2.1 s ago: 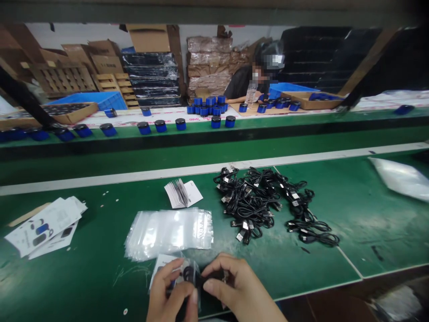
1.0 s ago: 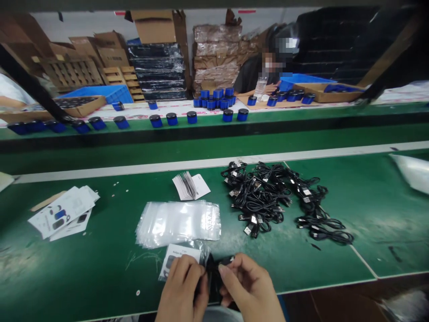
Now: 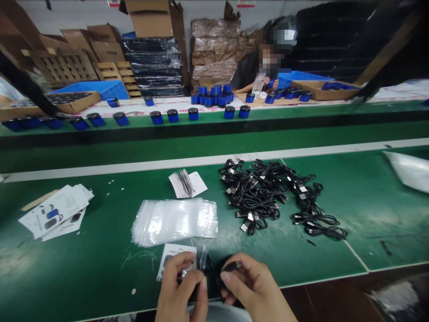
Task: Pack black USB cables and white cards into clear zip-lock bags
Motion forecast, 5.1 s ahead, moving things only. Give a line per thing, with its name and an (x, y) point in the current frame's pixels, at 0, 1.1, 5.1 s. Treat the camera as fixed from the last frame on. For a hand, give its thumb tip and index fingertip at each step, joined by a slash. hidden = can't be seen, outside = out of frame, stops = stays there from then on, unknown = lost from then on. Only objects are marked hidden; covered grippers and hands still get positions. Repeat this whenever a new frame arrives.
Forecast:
clear zip-lock bag: (186, 261) (202, 290) hidden
coiled black USB cable: (214, 273) (210, 282) hidden
left hand: (195, 278)/(205, 282) (206, 309)/(207, 274) unknown
right hand: (218, 273)/(223, 280) (204, 283)/(213, 292) (238, 236)/(223, 226)

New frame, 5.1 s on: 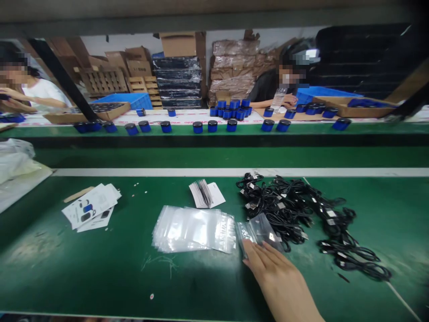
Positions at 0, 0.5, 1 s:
clear zip-lock bag: (259, 235) (234, 261) (203, 293)

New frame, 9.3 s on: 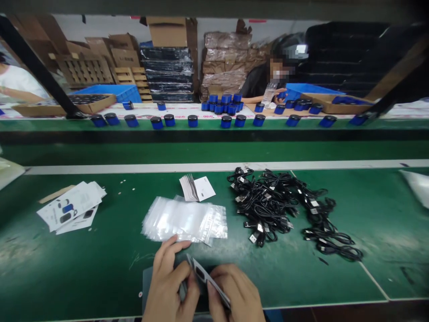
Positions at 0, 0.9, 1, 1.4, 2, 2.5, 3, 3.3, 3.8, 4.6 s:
clear zip-lock bag: (176, 288) (183, 275) (184, 277) (186, 279) (186, 279) (180, 293) (177, 289) (174, 281) (172, 263) (171, 261)
white printed card: (208, 281) (213, 274) (214, 274) (215, 280) (213, 287) (207, 292) (207, 291) (207, 276) (204, 273) (198, 277)
left hand: (186, 274)/(190, 282) (187, 276)/(190, 293) (183, 275)/(187, 295) (184, 281)/(191, 297) (182, 278)/(184, 297) (188, 286)/(195, 302) (189, 287)/(194, 299) (187, 283)/(191, 295) (187, 274)/(189, 270) (184, 272)/(190, 276)
right hand: (216, 281)/(211, 293) (202, 279)/(210, 253) (200, 283)/(212, 245) (214, 282)/(212, 253) (215, 285)/(208, 292) (217, 300)/(209, 304) (222, 300)/(213, 303) (208, 278)/(198, 253) (208, 270)/(198, 253) (213, 292)/(206, 264)

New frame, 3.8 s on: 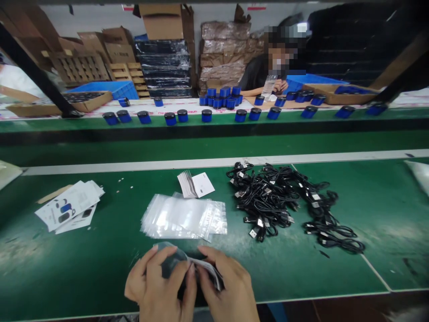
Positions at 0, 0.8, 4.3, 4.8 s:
clear zip-lock bag: (171, 260) (169, 258) (185, 266) (189, 271)
white printed card: (203, 269) (197, 273) (171, 258) (178, 266)
coiled black USB cable: hidden hidden (202, 273) (194, 278)
left hand: (186, 270)/(188, 267) (183, 268)/(189, 272) (192, 275)/(200, 283) unknown
right hand: (207, 266)/(196, 249) (212, 287)/(205, 261) (212, 284)/(206, 278) (210, 271)/(203, 264)

